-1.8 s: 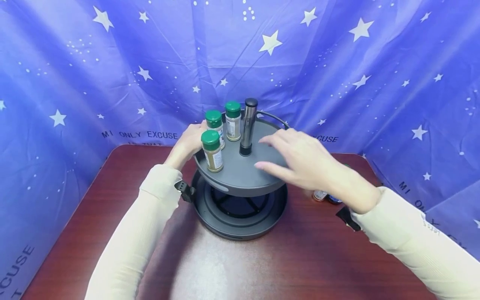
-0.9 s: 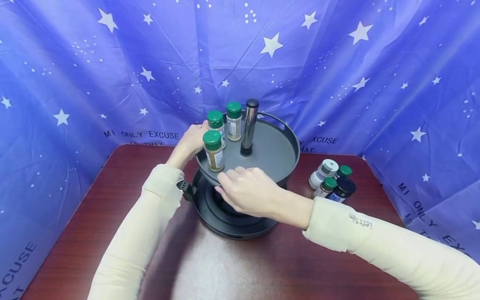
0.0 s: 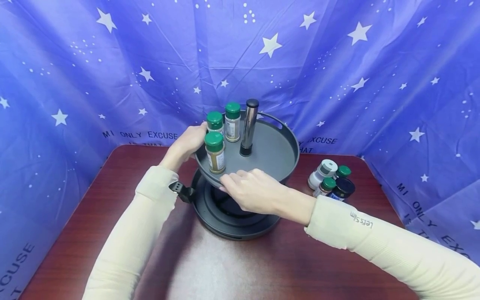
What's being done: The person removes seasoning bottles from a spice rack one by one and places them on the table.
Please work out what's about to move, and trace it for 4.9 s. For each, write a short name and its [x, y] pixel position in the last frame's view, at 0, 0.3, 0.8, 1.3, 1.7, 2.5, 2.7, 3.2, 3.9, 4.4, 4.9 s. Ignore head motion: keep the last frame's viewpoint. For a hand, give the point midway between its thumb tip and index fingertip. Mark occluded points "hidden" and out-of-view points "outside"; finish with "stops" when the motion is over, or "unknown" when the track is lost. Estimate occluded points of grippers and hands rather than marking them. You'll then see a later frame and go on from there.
green-capped bottle of tan seasoning: [215, 152] [218, 156] [233, 164] [247, 166] [259, 166] [261, 164] [261, 164] [261, 164] [261, 164] [272, 161] [281, 154]
green-capped bottle of pale seasoning: [215, 127] [214, 130] [216, 144] [221, 152] [228, 156] [230, 156] [230, 156] [230, 156] [230, 156] [240, 159] [252, 160]
green-capped bottle with blue and white label: [233, 122] [230, 122] [223, 125] [220, 128] [219, 138] [219, 139] [219, 139] [219, 139] [219, 139] [222, 145] [229, 151]
right hand: [233, 188] [241, 190] [266, 189] [286, 182] [296, 174] [265, 187] [225, 188] [211, 174] [212, 170] [222, 181] [243, 192]

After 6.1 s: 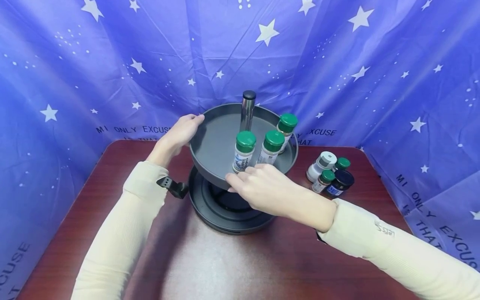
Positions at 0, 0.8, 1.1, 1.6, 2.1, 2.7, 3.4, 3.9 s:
green-capped bottle of tan seasoning: [284, 132] [283, 126] [283, 125] [283, 125] [283, 125] [280, 124] [282, 125] [296, 116]
right hand: [239, 186] [246, 190] [247, 184] [277, 132] [289, 122] [282, 131] [288, 129] [299, 116]

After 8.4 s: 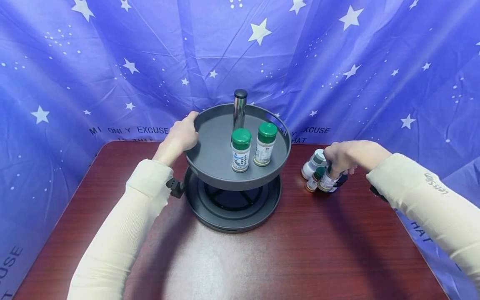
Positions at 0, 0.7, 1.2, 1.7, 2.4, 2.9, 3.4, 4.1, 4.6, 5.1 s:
green-capped bottle of tan seasoning: [329, 178] [325, 182] [325, 185] [323, 188] [323, 191] [321, 191] [319, 191] [323, 188] stops
right hand: [340, 176] [335, 182] [331, 188] [330, 189] [327, 191] unknown

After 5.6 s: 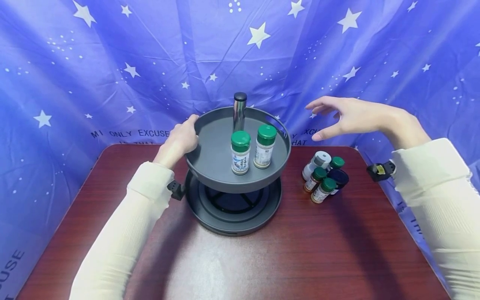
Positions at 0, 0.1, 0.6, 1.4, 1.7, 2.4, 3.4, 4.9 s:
green-capped bottle of pale seasoning: [265, 146] [265, 146] [265, 146] [265, 146] [265, 146] [262, 150] [278, 134] [317, 109]
right hand: [315, 122] [313, 120] [297, 121] [258, 143] [258, 150] [267, 150] [282, 129] [325, 106]

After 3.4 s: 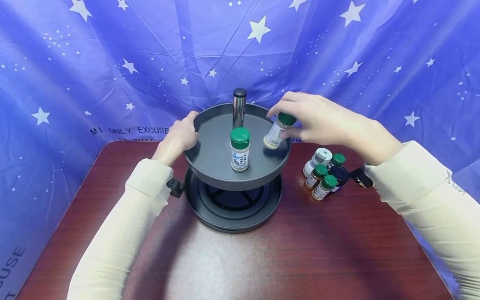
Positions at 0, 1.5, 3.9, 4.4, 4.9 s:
green-capped bottle of pale seasoning: [279, 131] [319, 105] hidden hidden hidden
right hand: [282, 126] [326, 102] unknown

